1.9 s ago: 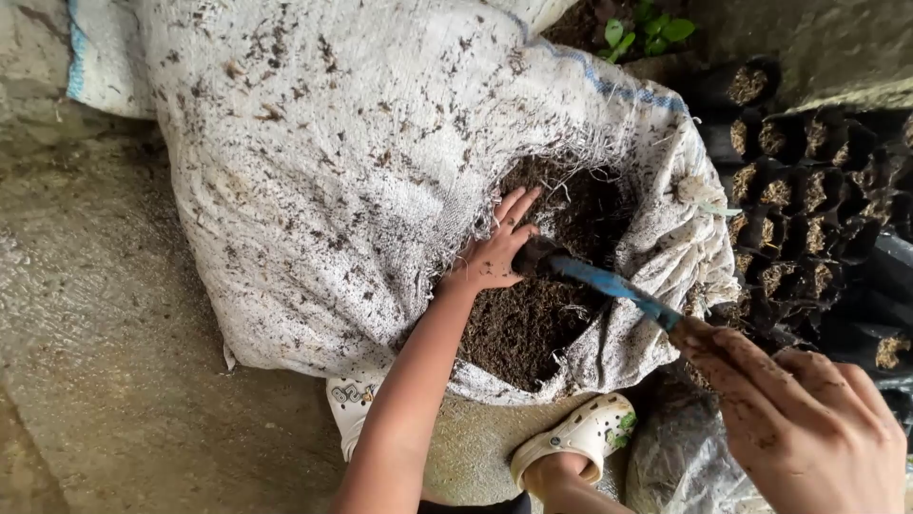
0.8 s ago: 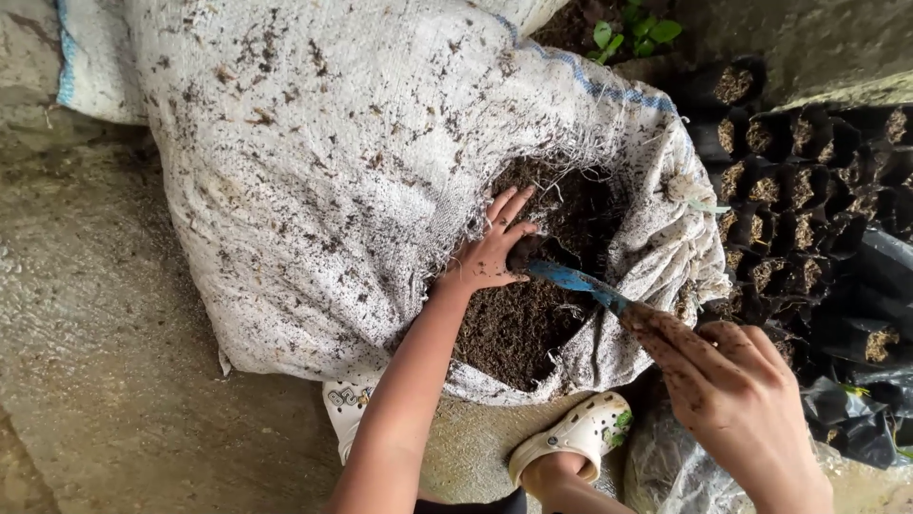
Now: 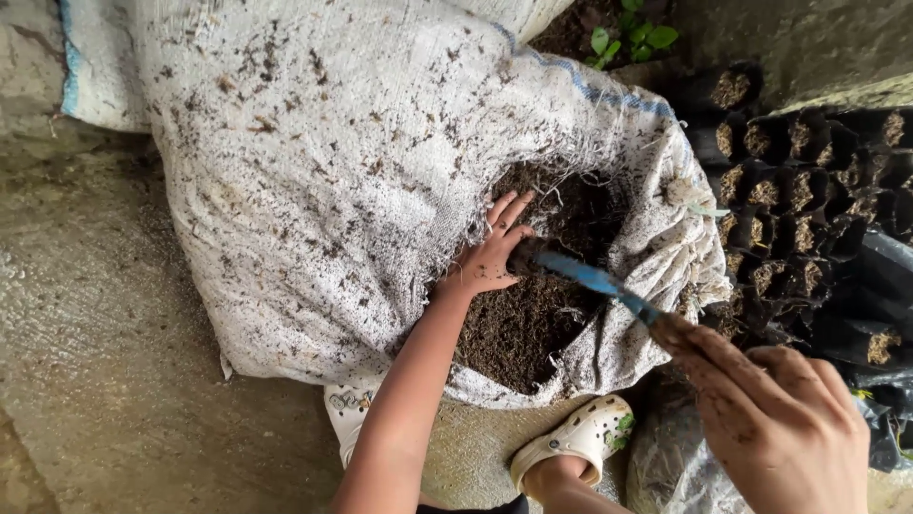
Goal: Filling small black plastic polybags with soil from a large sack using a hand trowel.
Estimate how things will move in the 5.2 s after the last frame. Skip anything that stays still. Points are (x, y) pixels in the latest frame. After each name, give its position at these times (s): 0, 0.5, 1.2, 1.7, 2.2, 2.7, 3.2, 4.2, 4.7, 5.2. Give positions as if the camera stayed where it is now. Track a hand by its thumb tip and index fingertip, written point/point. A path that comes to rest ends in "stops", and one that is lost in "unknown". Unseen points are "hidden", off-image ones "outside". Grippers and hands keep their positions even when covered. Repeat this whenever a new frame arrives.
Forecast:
blue hand trowel with wooden handle: (632, 301) (701, 330) (577, 328) (638, 358) (668, 294) (662, 319) (640, 303) (647, 311) (571, 357) (564, 365)
right hand: (711, 380)/(686, 343) (779, 417)/(796, 361) (628, 370)/(628, 345) (708, 412)/(703, 376) (737, 374)/(740, 338) (752, 403)/(738, 387) (725, 380)/(707, 360) (718, 382)/(693, 351) (624, 399)/(620, 366) (618, 413)/(613, 385)

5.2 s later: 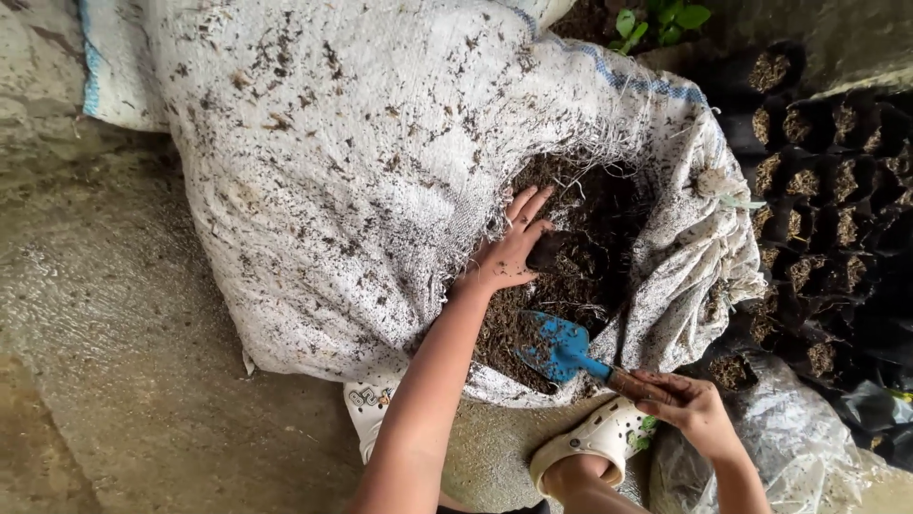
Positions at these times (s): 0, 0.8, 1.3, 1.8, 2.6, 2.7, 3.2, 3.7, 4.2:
blue hand trowel with wooden handle: (585, 363) (714, 305) (707, 306) (656, 308) (687, 357) (638, 351) (572, 360) (554, 365) (579, 373)
right hand: (641, 412)/(637, 384) (798, 387)/(815, 341) (799, 423)/(808, 374) (735, 403)/(727, 363) (761, 446)/(779, 390) (701, 416)/(706, 369) (624, 408)/(636, 427) (596, 412)/(599, 385) (632, 423)/(628, 398)

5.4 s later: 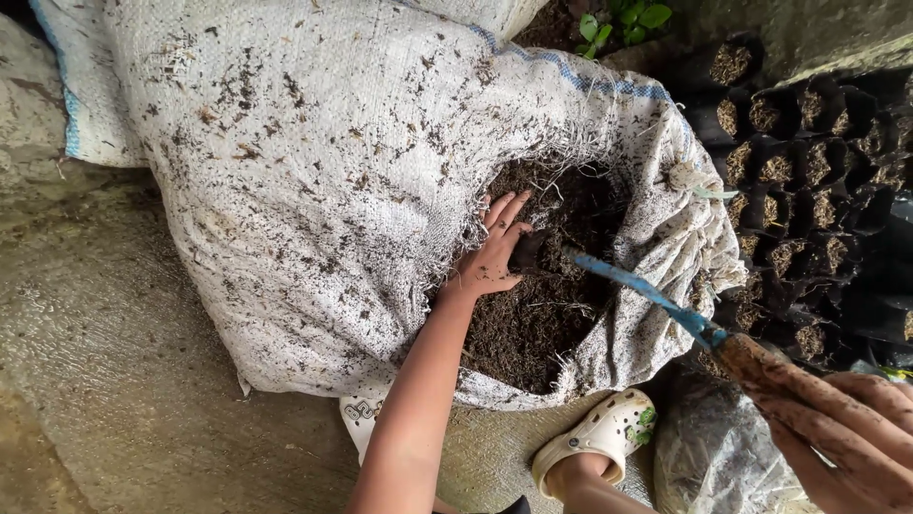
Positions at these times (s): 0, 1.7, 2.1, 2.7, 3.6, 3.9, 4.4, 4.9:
blue hand trowel with wooden handle: (685, 317) (638, 294) (741, 276) (623, 245) (639, 390) (589, 355) (555, 359) (638, 371)
small black polybag: (539, 251) (536, 254) (540, 251) (537, 257) (577, 245) (555, 245) stops
left hand: (531, 271)/(532, 237) (539, 263)/(535, 240) (543, 269)/(542, 239) (537, 269)/(540, 241) (557, 258)/(571, 221) (533, 257)/(541, 232) (543, 266)/(540, 239) (537, 264)/(544, 242)
right hand: (772, 420)/(759, 402) (723, 380)/(690, 343) (814, 357)/(830, 305) (630, 295)/(651, 279) (655, 455)/(673, 420) (613, 401)/(627, 375) (579, 401)/(577, 376) (667, 436)/(665, 388)

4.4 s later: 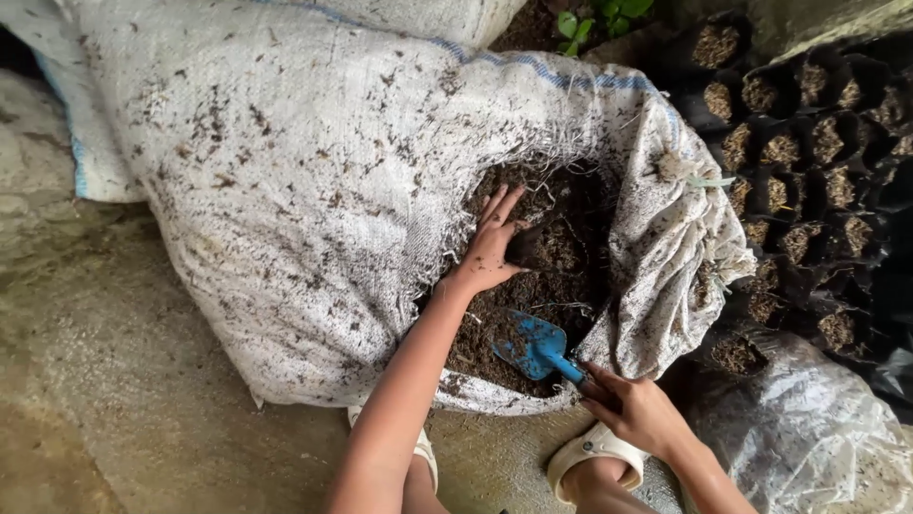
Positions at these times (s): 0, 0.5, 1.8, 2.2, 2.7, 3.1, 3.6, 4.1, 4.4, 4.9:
blue hand trowel with wooden handle: (556, 361) (642, 371) (625, 303) (668, 288) (662, 289) (626, 271) (621, 290) (632, 281) (708, 347) (560, 341)
left hand: (537, 267)/(532, 240) (532, 266)/(537, 243) (537, 285)/(544, 220) (540, 280)/(542, 237) stops
right hand: (582, 404)/(581, 378) (673, 438)/(671, 387) (709, 377)/(663, 311) (762, 360)/(734, 310) (757, 352)/(754, 309) (718, 323)/(714, 292) (718, 356)/(674, 307) (706, 343)/(695, 307) (780, 405)/(770, 344) (600, 373)/(603, 352)

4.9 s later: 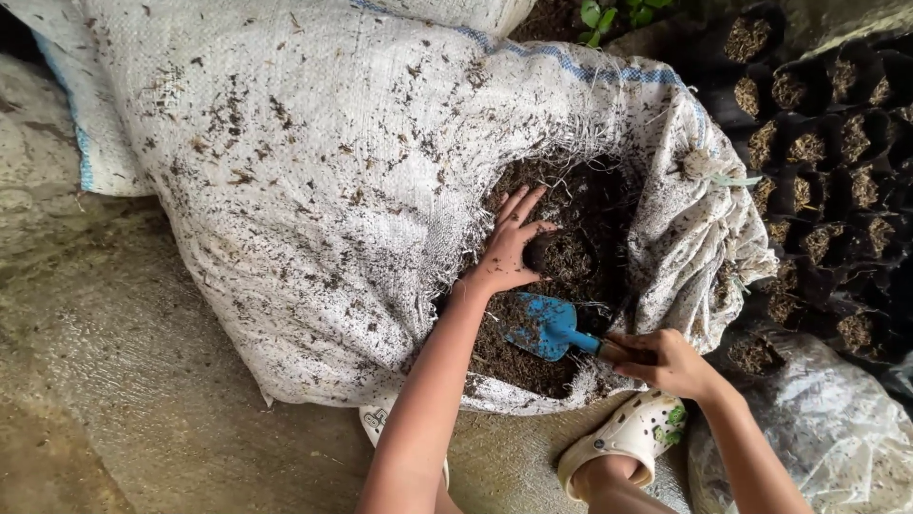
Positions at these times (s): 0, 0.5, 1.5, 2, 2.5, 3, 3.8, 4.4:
blue hand trowel with wooden handle: (573, 338) (566, 356) (660, 299) (708, 300) (693, 284) (699, 285) (634, 274) (682, 324)
right hand: (615, 371)/(616, 350) (612, 392)/(598, 372) (722, 377)/(720, 327) (807, 368)/(760, 324) (788, 344)/(747, 301) (803, 363)/(774, 313) (709, 335)/(679, 293) (745, 399)/(746, 353)

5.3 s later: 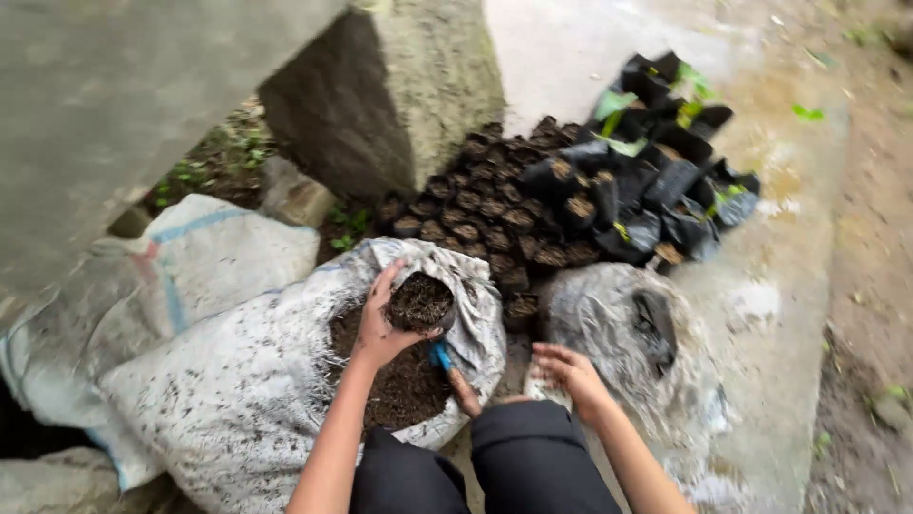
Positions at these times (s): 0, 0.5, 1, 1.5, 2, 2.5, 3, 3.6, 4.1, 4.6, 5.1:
small black polybag: (421, 304) (625, 290) (690, 303) (729, 282) (689, 283) stops
small black polybag: hidden hidden hidden hidden hidden hidden hidden (619, 349) (635, 321) (661, 319) (653, 327)
left hand: (434, 326)/(403, 263) (628, 329)/(616, 257) (683, 327)/(679, 290) (706, 306)/(706, 276) (690, 298)/(680, 270) (684, 283)/(700, 261) (616, 348)/(625, 343) (594, 344)/(596, 347) (622, 301)/(620, 304) (629, 327)/(633, 329) (642, 339)/(633, 320)
right hand: (541, 359)/(534, 348) (611, 346)/(662, 297) (663, 322)/(707, 298) (700, 295)/(739, 274) (664, 299)/(695, 274) (686, 304)/(712, 275) (639, 369)/(642, 353) (628, 361)/(639, 355) (656, 338)/(658, 334) (678, 333)/(678, 340) (646, 346)/(645, 353)

